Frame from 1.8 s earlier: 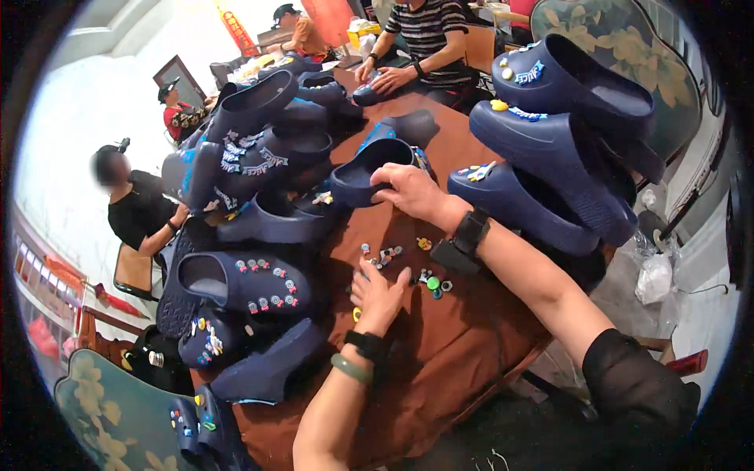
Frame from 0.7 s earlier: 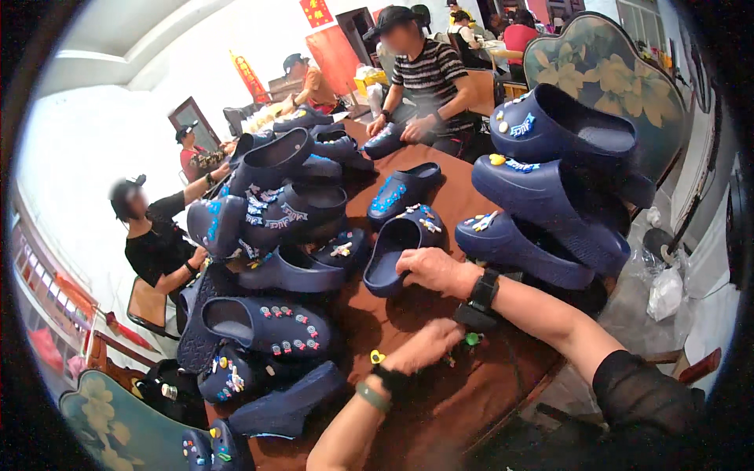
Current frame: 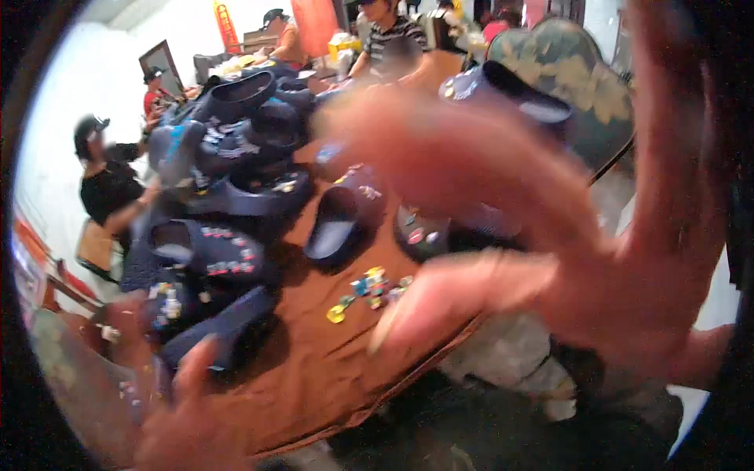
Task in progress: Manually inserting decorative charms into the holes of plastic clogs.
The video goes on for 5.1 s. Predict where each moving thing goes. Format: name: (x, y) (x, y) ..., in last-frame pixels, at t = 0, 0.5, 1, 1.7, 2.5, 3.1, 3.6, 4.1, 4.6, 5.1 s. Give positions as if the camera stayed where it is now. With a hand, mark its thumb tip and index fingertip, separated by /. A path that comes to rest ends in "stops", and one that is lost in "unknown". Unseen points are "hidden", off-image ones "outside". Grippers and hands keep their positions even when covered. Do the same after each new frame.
navy clog with heel strap: (173, 409) (173, 409) (173, 409) (177, 410) (313, 364) (354, 367) (358, 362) stops
white and black charm: hidden hidden hidden hidden (283, 369) (312, 351) (301, 377) hidden hidden hidden
olive green charm: hidden hidden hidden hidden (280, 337) (313, 327) (313, 327) (311, 327) (289, 330) hidden
yellow heart charm: (155, 375) (155, 375) (155, 375) (155, 375) (285, 316) (316, 307) stops
bright green rectangular charm: (163, 399) (163, 399) (163, 399) (163, 399) (314, 362) (362, 329) stops
right hand: (518, 256)/(455, 138) (612, 343)/(532, 209) (571, 414)/(438, 318) (368, 320)/(372, 321) (350, 294)/(342, 288) (325, 306)/(317, 292) (326, 306)/(316, 294) (327, 304)/(320, 294) (329, 299)/(321, 294) (328, 291)/(321, 294)

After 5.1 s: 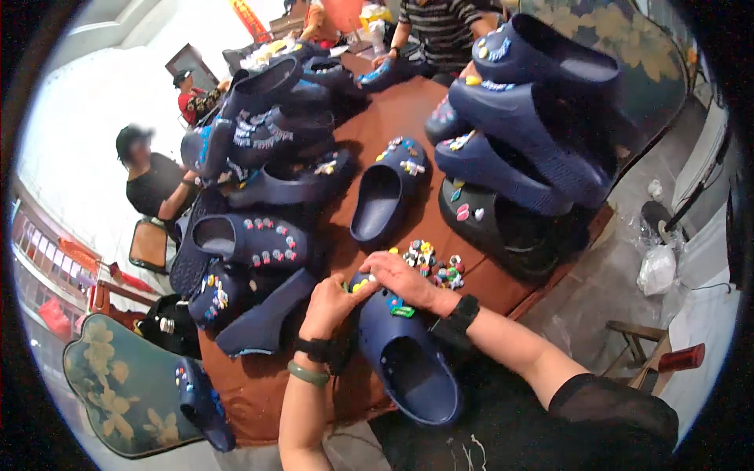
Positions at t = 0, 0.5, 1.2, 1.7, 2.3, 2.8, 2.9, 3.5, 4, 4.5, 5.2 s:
navy clog with heel strap: (403, 347) (404, 346) (401, 355) (387, 338) (407, 350) stops
yellow heart charm: (359, 286) (364, 282) (359, 285) (346, 288) (354, 250) hidden hidden hidden hidden hidden hidden
left hand: (370, 285)/(350, 281) (367, 285)/(353, 280) (365, 286)/(350, 285) (344, 293)/(339, 291) (354, 258)/(356, 245) (396, 234)/(403, 232) (386, 238)/(394, 238) (384, 281)/(364, 275) (373, 283)/(365, 278) (382, 269)/(385, 269) (415, 325)/(402, 325)
right hand: (372, 270)/(366, 273) (374, 273)/(365, 270) (367, 280)/(357, 275) (364, 282)/(357, 280) (427, 219)/(403, 227) (426, 219)/(396, 225) (428, 219)/(401, 223) (486, 203)/(464, 203) (486, 201)/(462, 202) (470, 203)/(451, 207) (470, 202)/(451, 207)

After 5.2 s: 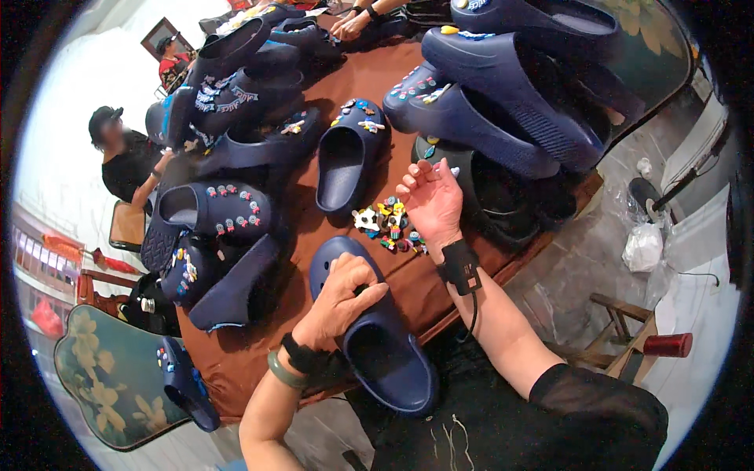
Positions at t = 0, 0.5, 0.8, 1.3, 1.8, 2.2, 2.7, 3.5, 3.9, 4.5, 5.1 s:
navy clog with heel strap: (376, 327) (381, 328) (381, 328) (381, 328) (360, 312) (266, 374) (266, 374) (358, 317) (354, 317) (354, 317) (369, 309)
yellow and white oblong charm: hidden hidden hidden hidden hidden hidden hidden hidden (334, 248) (322, 296) (340, 312)
left hand: (384, 293)/(371, 294) (342, 251)/(342, 277) (394, 242)/(384, 247) (396, 199)/(398, 210) (339, 314)/(343, 272) (191, 395)/(141, 259) (187, 436)/(90, 286) (366, 292)/(361, 270) (327, 260)/(331, 245) (326, 302)/(321, 295) (369, 334)/(345, 318)
right hand: (445, 160)/(425, 165) (427, 163)/(408, 169) (484, 179)/(465, 187) (454, 194)/(440, 206) (448, 198)/(441, 209) (435, 199)/(431, 208) (439, 205)/(437, 212) (407, 209)/(403, 203) (342, 260)/(339, 248) (367, 218)/(369, 222) (359, 231)/(365, 230)

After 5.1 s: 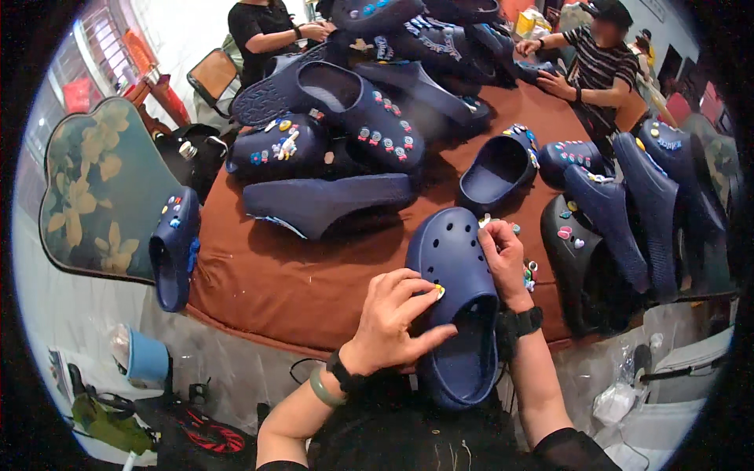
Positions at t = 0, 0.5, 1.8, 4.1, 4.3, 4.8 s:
left hand: (447, 326)/(442, 299) (415, 323)/(431, 291) (531, 273)/(532, 267) (444, 239)/(445, 229) (488, 244)/(487, 241) (483, 260)/(487, 249)
right hand: (479, 232)/(482, 235) (471, 234)/(473, 233) (452, 260)/(460, 237) (545, 224)/(534, 224) (570, 233)/(559, 235) (560, 227)/(551, 233)

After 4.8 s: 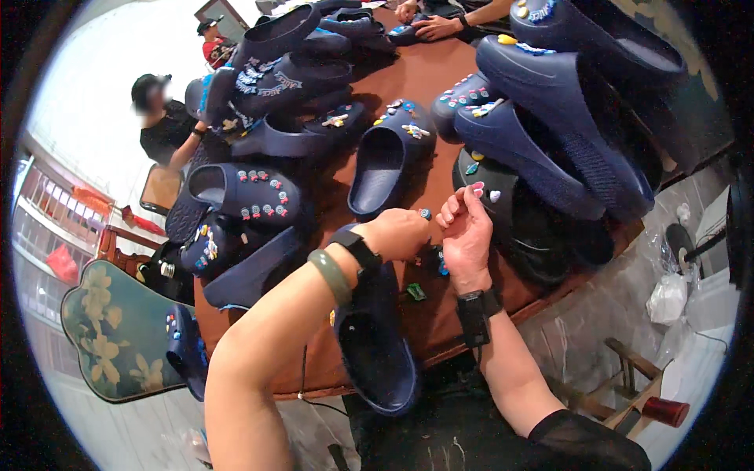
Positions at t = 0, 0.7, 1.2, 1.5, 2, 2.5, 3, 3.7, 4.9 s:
small dark green charm: (424, 214) (373, 241) (330, 264) (339, 266) (336, 266) (335, 265) hidden hidden hidden
small blue charm: hidden hidden hidden hidden hidden hidden (448, 265) hidden (343, 246)
left hand: (411, 258)/(411, 245) (375, 259)/(366, 247) (333, 269)/(332, 270) (336, 266)/(337, 275) (334, 265)/(329, 272) (339, 263)/(332, 264) (355, 248)/(352, 247) (442, 263)/(435, 257) (342, 261)/(342, 250)
right hand: (470, 187)/(462, 199) (459, 187)/(459, 198) (430, 197)/(430, 203) (427, 199)/(426, 205) (427, 198)/(426, 207) (429, 195)/(427, 204) (493, 182)/(480, 189) (499, 181)/(480, 187) (483, 182)/(472, 189)

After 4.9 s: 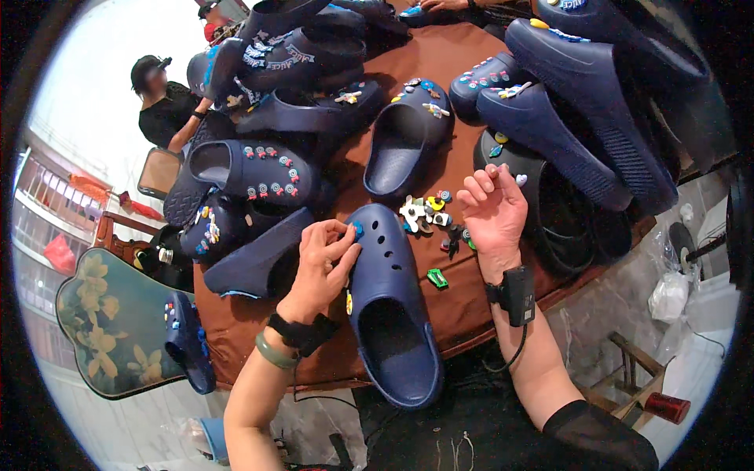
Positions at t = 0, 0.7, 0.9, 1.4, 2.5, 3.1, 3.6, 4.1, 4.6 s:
left hand: (354, 247)/(355, 234) (363, 248)/(351, 235) (364, 247)/(354, 228) (360, 245)/(356, 226) (354, 246)/(353, 240) (372, 225)/(354, 232) (356, 241)/(355, 228) stops
right hand: (506, 166)/(495, 173) (410, 215)/(417, 201) (407, 220)/(410, 209) (410, 221)/(418, 207) (408, 221)/(415, 205) (410, 224)/(419, 208) (407, 223)/(415, 208) (414, 221)/(421, 206) (416, 220)/(421, 206)

